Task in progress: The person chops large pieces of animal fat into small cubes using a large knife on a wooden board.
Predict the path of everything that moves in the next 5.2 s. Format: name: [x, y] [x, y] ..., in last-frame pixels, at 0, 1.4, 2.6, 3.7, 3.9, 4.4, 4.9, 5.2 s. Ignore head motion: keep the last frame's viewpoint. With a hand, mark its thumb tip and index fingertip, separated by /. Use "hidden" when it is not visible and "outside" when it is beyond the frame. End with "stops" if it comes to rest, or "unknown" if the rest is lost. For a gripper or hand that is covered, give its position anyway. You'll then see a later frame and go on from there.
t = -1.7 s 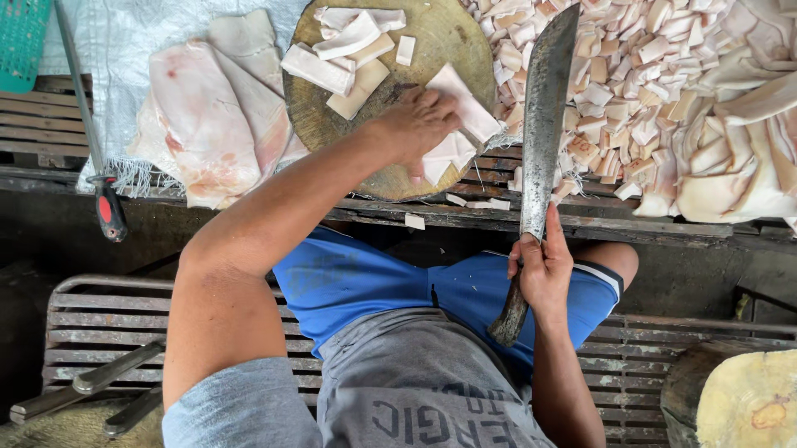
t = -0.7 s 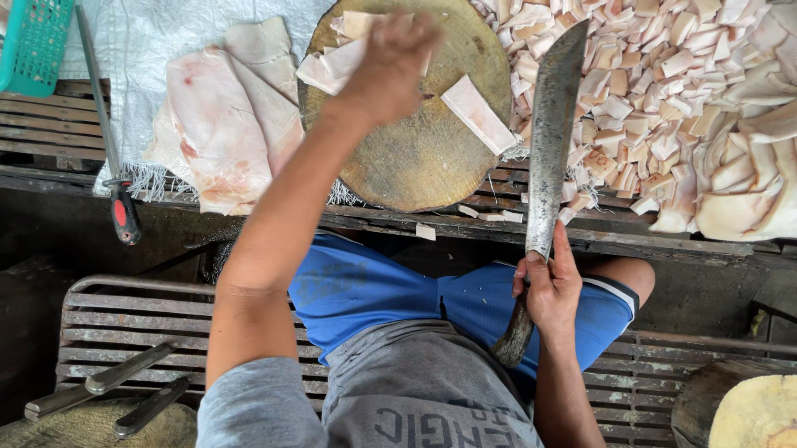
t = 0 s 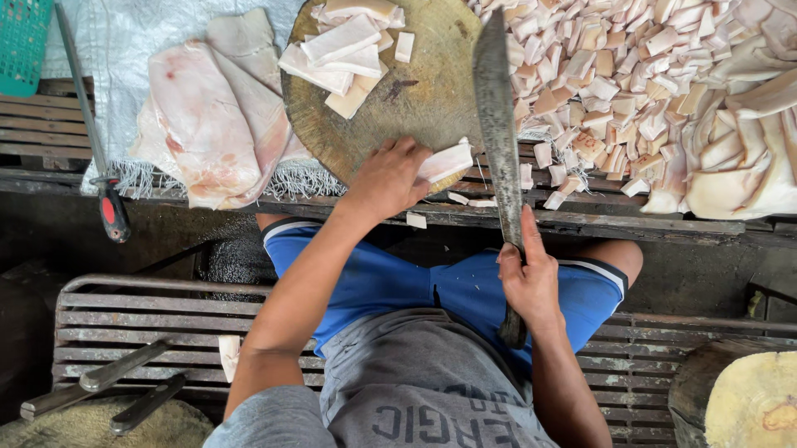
large machete knife: [502, 162] [670, 157] [659, 152] [457, 148] [590, 152] [457, 156] [570, 118] [470, 149]
long pinkish fat strip: [441, 164] [432, 166] [418, 169] [409, 176] [404, 176] [410, 177] hidden hidden
left hand: [425, 188]/[426, 153] [417, 198]/[413, 171] [410, 197]/[407, 180] [408, 199]/[399, 187] [406, 205]/[390, 192] [414, 204]/[404, 186] [434, 168]/[432, 159] [426, 163]/[427, 150]
right hand: [510, 250]/[530, 207] [574, 249]/[608, 232] [570, 260]/[626, 235] [511, 266]/[517, 227] [534, 269]/[562, 244] [502, 270]/[510, 228] [571, 196]/[582, 156] [495, 229]/[504, 184]

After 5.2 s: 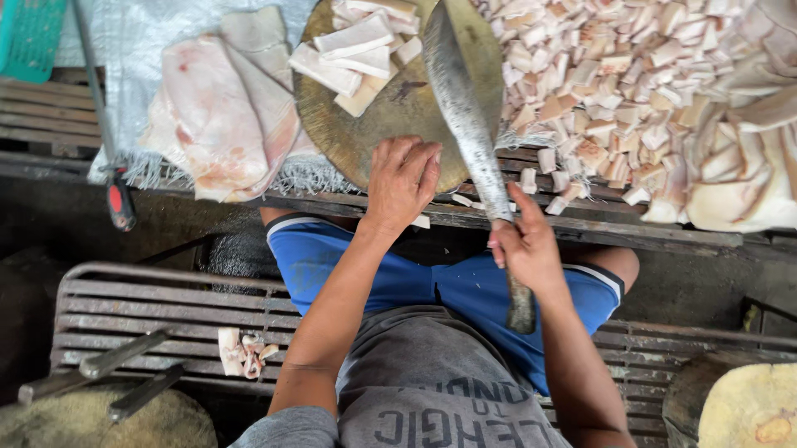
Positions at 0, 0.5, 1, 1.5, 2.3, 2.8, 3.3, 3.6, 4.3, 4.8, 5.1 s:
large machete knife: [478, 149] [442, 170] [268, 143] [115, 161] [193, 195] [658, 73] [610, 158] [730, 183] [566, 159] [473, 182] [382, 206]
honing steel with red and black handle: [102, 118] [102, 118] [102, 118] [99, 105] [312, 146] [452, 143] [473, 81] [586, 135] [418, 182] [497, 122] [498, 147]
left hand: [435, 161]/[437, 147] [410, 181]/[410, 170] [195, 186]/[193, 177] [76, 190]/[44, 192] [222, 268]/[231, 277] [387, 242]/[388, 246] [416, 180]/[406, 188] [467, 225]/[462, 221] [384, 277]/[385, 275] [435, 236]/[431, 229] [418, 256]/[415, 253]
right hand: [500, 229]/[510, 185] [455, 260]/[454, 252] [325, 235]/[327, 231] [191, 227]/[198, 231] [306, 247]/[288, 221] [608, 197]/[613, 199] [568, 256]/[567, 247] [628, 228]/[629, 225] [584, 223]/[595, 215] [493, 270]/[495, 267] [495, 234]/[506, 213]

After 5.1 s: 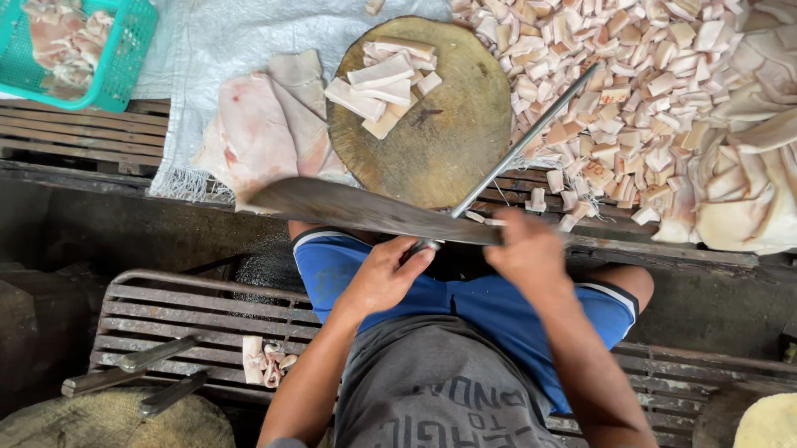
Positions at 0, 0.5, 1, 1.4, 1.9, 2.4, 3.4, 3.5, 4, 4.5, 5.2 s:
large machete knife: [392, 217] [686, 139] [466, 230] [723, 162] [442, 224] [663, 139] [607, 136] [456, 199] [579, 191] [445, 202] [611, 142]
honing steel with red and black handle: [504, 164] [548, 202] [470, 191] [588, 192] [502, 188] [566, 182] [560, 164] [506, 149] [447, 205] [507, 153] [306, 105]
left hand: [422, 257]/[419, 256] [450, 270]/[446, 265] [410, 282]/[410, 282] [464, 270]/[461, 263] [425, 268]/[423, 267] [461, 244]/[461, 240] [449, 239]/[445, 240] [436, 230]/[431, 234] [387, 270]/[389, 268] [428, 225]/[425, 225] [298, 169]/[292, 174]
right hand: [501, 245]/[512, 224] [566, 242]/[566, 231] [542, 246]/[551, 224] [600, 223]/[602, 213] [531, 247]/[544, 220] [551, 231]/[549, 230] [527, 243]/[527, 234] [490, 274]/[490, 264] [596, 235]/[605, 226] [481, 276]/[484, 269] [558, 246]/[558, 235]

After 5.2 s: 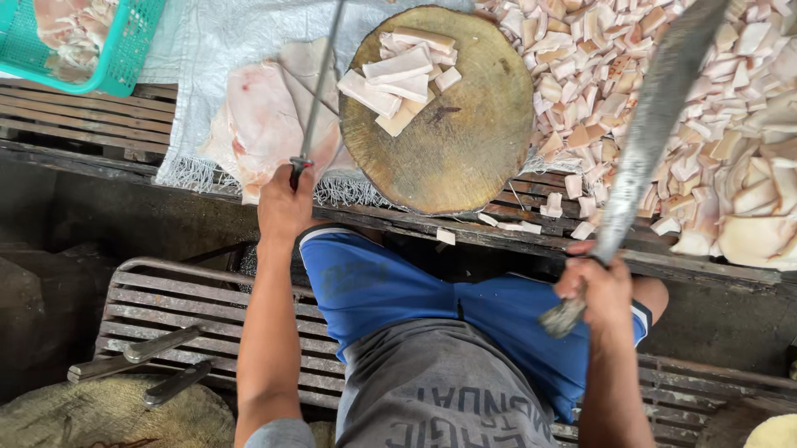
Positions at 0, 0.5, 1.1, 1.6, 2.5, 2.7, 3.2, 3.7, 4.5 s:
large machete knife: [641, 156] [429, 130] [382, 114] [491, 124] [498, 163] [582, 143] [501, 164] [703, 184] [472, 174]
honing steel with red and black handle: [316, 100] [311, 101] [330, 95] [327, 112] stops
narrow white fat strip: [397, 66] [397, 66] [397, 66] [398, 65] [467, 178] [471, 176] [468, 178] [459, 180] [458, 183]
left hand: [307, 174]/[301, 178] [301, 173]/[298, 177] [322, 102]/[308, 80] [387, 84]/[374, 60] [450, 182]/[453, 171] [447, 183]/[449, 172] [443, 185]/[444, 179] stops
right hand: [575, 263]/[576, 250] [424, 222]/[421, 218] [392, 186]/[383, 181] [484, 205]/[484, 205] [525, 259]/[537, 221] [575, 268]/[607, 239] [535, 264]/[543, 225] [598, 274]/[643, 260] [519, 267]/[521, 230]

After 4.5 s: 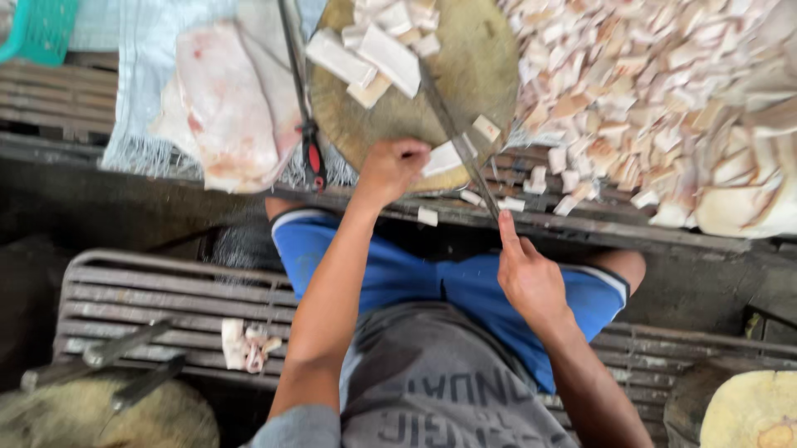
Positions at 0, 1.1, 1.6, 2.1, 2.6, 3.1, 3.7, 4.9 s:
large machete knife: [462, 147] [629, 122] [580, 132] [489, 141] [572, 124] [523, 151] [462, 153] [696, 166]
wide white fat strip: [390, 59] [390, 59] [390, 59] [390, 59] [402, 73] [441, 143] [440, 165] [437, 159]
left hand: [428, 157]/[429, 154] [437, 161]/[426, 135] [433, 179]/[416, 142] [394, 146]/[381, 120] [382, 62]/[400, 33] [420, 163]/[422, 134] [421, 195]/[422, 155] [423, 187]/[419, 169]
right hand: [510, 242]/[512, 205] [558, 248]/[595, 226] [557, 260]/[591, 233] [526, 255]/[536, 214] [579, 219]/[594, 183] [531, 248]/[552, 206] [516, 246]/[517, 207] [560, 241]/[589, 217]

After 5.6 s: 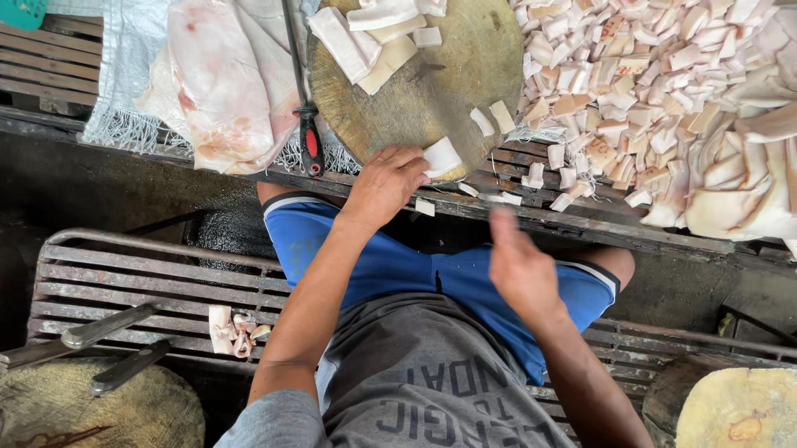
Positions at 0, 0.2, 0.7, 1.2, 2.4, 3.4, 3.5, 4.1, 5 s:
large machete knife: [461, 143] [472, 123] [452, 140] [501, 133] [714, 138] [484, 131] [510, 125] [510, 140] [554, 145]
wide white fat strip: [438, 158] [432, 154] [436, 151] [505, 110] hidden hidden hidden hidden hidden
thick pale fat strip: [339, 45] [339, 45] [339, 45] [338, 47] [458, 146] [442, 155] [443, 153] [454, 150] hidden
tan skin-covered fat strip: [387, 65] [387, 65] [387, 65] [387, 65] [387, 65] [387, 65] [387, 65] [387, 65] [468, 139]
left hand: [422, 179]/[422, 167] [421, 179]/[423, 167] [420, 182]/[417, 167] [362, 87]/[326, 65] [438, 173]/[438, 135] [437, 174]/[431, 146] [438, 173]/[431, 145] [430, 159]/[415, 134] [432, 150]/[442, 133]
right hand: [514, 245]/[517, 216] [519, 245]/[524, 206] [502, 245]/[502, 202] [541, 229]/[546, 193] [585, 245]/[636, 224] [525, 246]/[535, 208] [543, 251]/[560, 211] [532, 256]/[546, 215] [556, 240]/[574, 201]

